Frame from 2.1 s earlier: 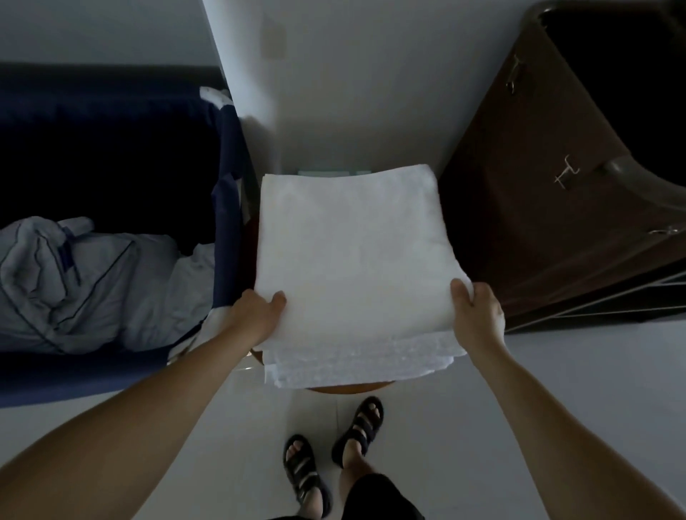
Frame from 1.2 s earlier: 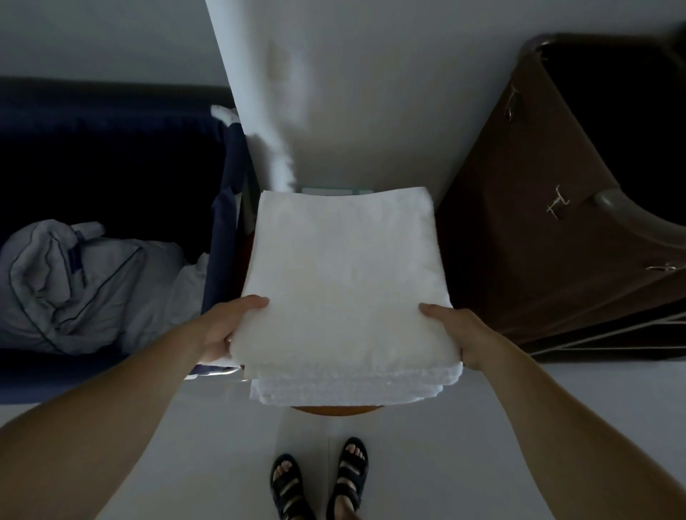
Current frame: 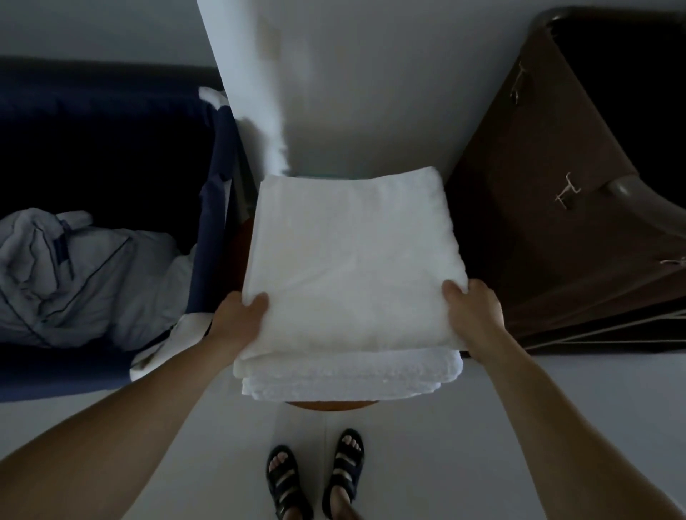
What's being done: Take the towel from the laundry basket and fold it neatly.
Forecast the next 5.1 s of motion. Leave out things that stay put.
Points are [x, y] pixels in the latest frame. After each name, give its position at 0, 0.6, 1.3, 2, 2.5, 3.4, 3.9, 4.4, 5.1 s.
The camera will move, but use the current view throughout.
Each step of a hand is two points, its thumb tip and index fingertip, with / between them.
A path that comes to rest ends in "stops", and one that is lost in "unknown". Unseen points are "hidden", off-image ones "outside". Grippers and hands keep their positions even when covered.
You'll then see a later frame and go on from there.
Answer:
loose white towel: [169, 292] [169, 292] [169, 292] [169, 292] [169, 292] [184, 296] [53, 231] outside outside
left hand: [262, 291]/[247, 298] [268, 313]/[249, 319] [323, 307]/[306, 273] [118, 222]/[92, 190] [78, 242]/[77, 229] [139, 285]/[139, 271] [59, 220]/[89, 164] outside unknown
right hand: [448, 283]/[457, 290] [437, 305]/[448, 315] [371, 311]/[386, 276] [191, 234]/[208, 192] [120, 268]/[144, 238] [180, 334]/[189, 328] [93, 183]/[91, 173] outside outside/[66, 30]

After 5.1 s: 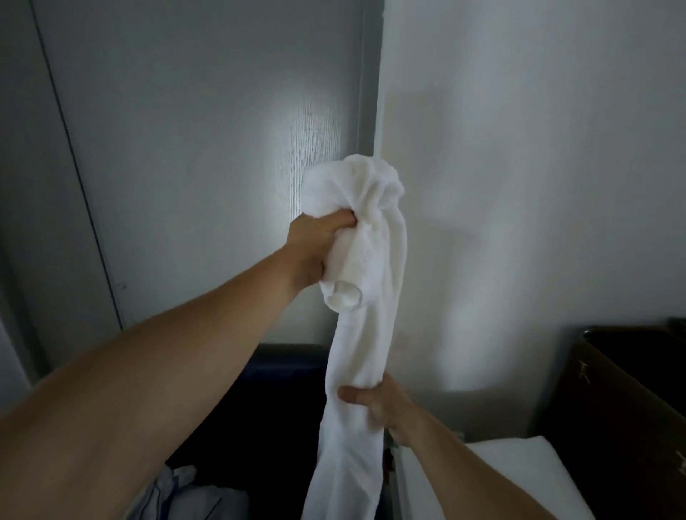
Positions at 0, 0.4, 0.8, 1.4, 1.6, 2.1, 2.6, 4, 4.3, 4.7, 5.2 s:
loose white towel: [359, 332] [399, 352] [525, 304] [554, 434] [527, 482] [548, 470] [556, 464] [604, 443] [597, 447] [609, 445] [652, 419]
left hand: [361, 218]/[348, 217] [386, 229]/[368, 224] [512, 171]/[490, 166] [534, 336]/[490, 320] [518, 381]/[490, 356] [565, 368]/[544, 363] [536, 335]/[526, 352] [611, 327]/[566, 342] [529, 323]/[519, 338] [574, 324]/[563, 336] [514, 312]/[494, 323]
right hand: [332, 392]/[356, 368] [456, 324]/[446, 323] [652, 140]/[622, 136] [557, 407]/[551, 386] [559, 398]/[552, 392] [580, 333]/[578, 336] [603, 322]/[590, 326] [675, 240]/[670, 251] [675, 266]/[667, 266] [618, 281]/[634, 298] outside

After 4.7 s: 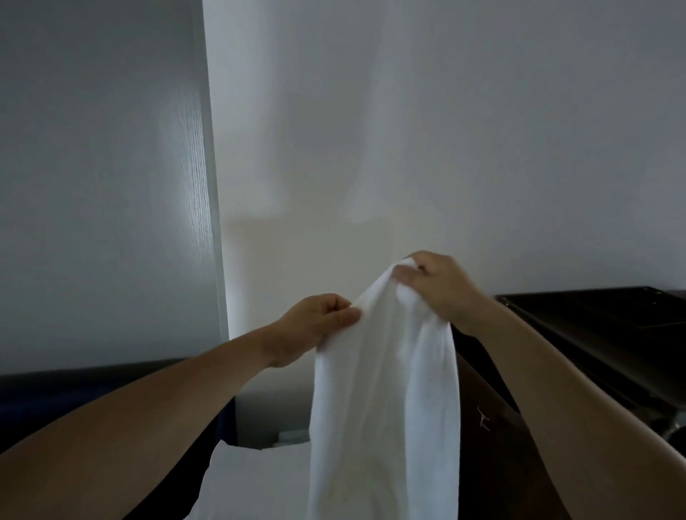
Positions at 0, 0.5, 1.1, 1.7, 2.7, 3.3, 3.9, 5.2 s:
loose white towel: [381, 418] [413, 387] [378, 421] [341, 419] [344, 421] [350, 429] [358, 449] [342, 349]
left hand: [359, 310]/[354, 322] [308, 304]/[292, 317] [355, 306]/[348, 316] [346, 271]/[341, 287] [328, 312]/[320, 314] [319, 294]/[316, 310] [337, 326]/[344, 345] [300, 182]/[305, 198]
right hand: [393, 267]/[402, 282] [541, 207]/[540, 231] [372, 281]/[381, 290] [384, 275]/[384, 249] [365, 306]/[378, 319] [378, 299]/[385, 292] [349, 322]/[353, 320] [388, 225]/[377, 217]

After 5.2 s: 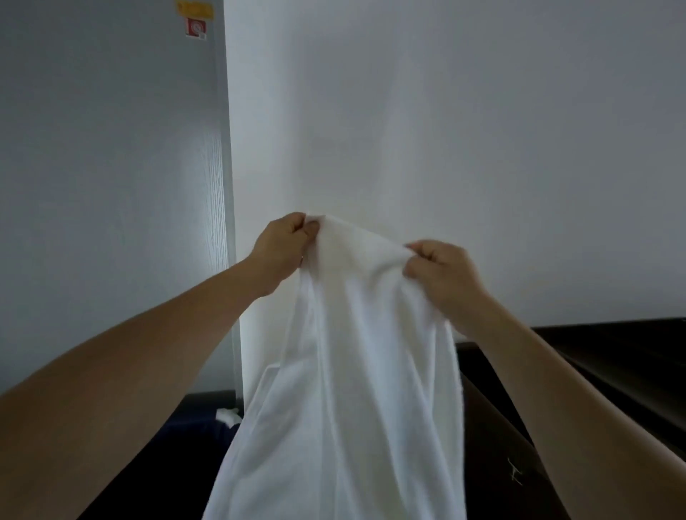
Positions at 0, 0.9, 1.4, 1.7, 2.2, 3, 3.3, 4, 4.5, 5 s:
loose white towel: [359, 397] [355, 452] [349, 475] [350, 466] [347, 436] [350, 447] [374, 446] [371, 458] [368, 495] [356, 480]
left hand: [316, 223]/[320, 238] [360, 296]/[360, 314] [356, 325]/[360, 336] [349, 296]/[356, 309] [324, 227]/[330, 237] [288, 234]/[282, 250] [272, 257]/[274, 274] [268, 272]/[273, 283] [336, 356]/[363, 364] [334, 334]/[333, 343]
right hand: [405, 266]/[394, 259] [380, 320]/[375, 327] [362, 340]/[359, 341] [368, 371]/[362, 359] [391, 374]/[381, 357] [422, 436]/[434, 455] [462, 396]/[454, 394] [465, 406]/[462, 391] [369, 371]/[374, 378] [380, 372]/[386, 375]

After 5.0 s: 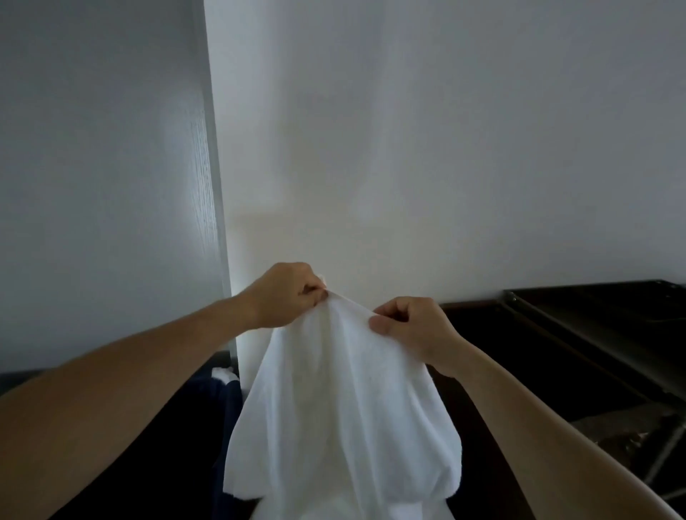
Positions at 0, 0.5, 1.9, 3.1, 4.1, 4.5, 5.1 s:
loose white towel: [343, 418] [339, 403] [355, 427] [329, 384] [322, 395] [318, 396] [316, 276]
left hand: [323, 288]/[322, 297] [275, 265]/[265, 284] [362, 309]/[363, 280] [300, 225]/[311, 206] [261, 222]/[271, 201] [261, 224]/[272, 203] [196, 109]/[193, 91]
right hand: [367, 322]/[372, 325] [431, 340]/[425, 335] [384, 312]/[393, 333] [374, 372]/[361, 339] [393, 394]/[404, 377] [378, 417]/[371, 393] [441, 164]/[448, 174]

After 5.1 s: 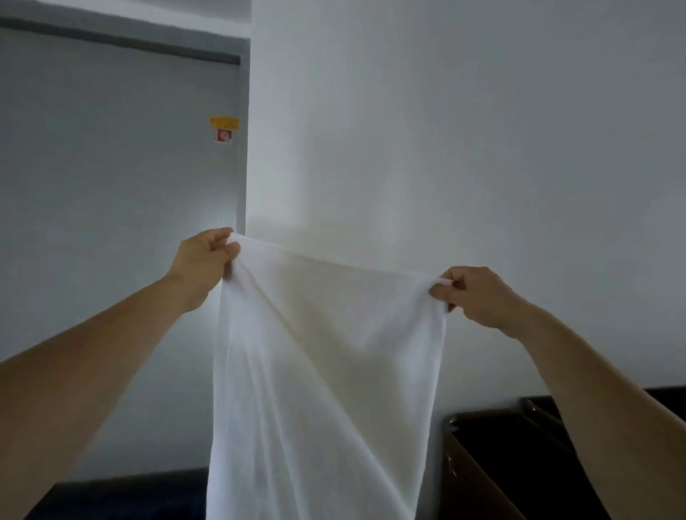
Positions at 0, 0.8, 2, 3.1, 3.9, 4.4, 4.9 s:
loose white towel: [324, 391] [342, 350] [332, 377] [372, 424] [360, 410] [356, 409] [347, 426]
left hand: [234, 248]/[234, 234] [230, 226]/[233, 223] [249, 222]/[249, 242] [257, 256]/[253, 271] [255, 266]/[253, 277] [256, 250]/[251, 267] [242, 248]/[240, 264]
right hand: [431, 290]/[438, 299] [446, 204]/[450, 211] [430, 287]/[432, 287] [426, 253]/[445, 256] [432, 258]/[447, 261] [445, 257]/[459, 263] [437, 253]/[452, 261]

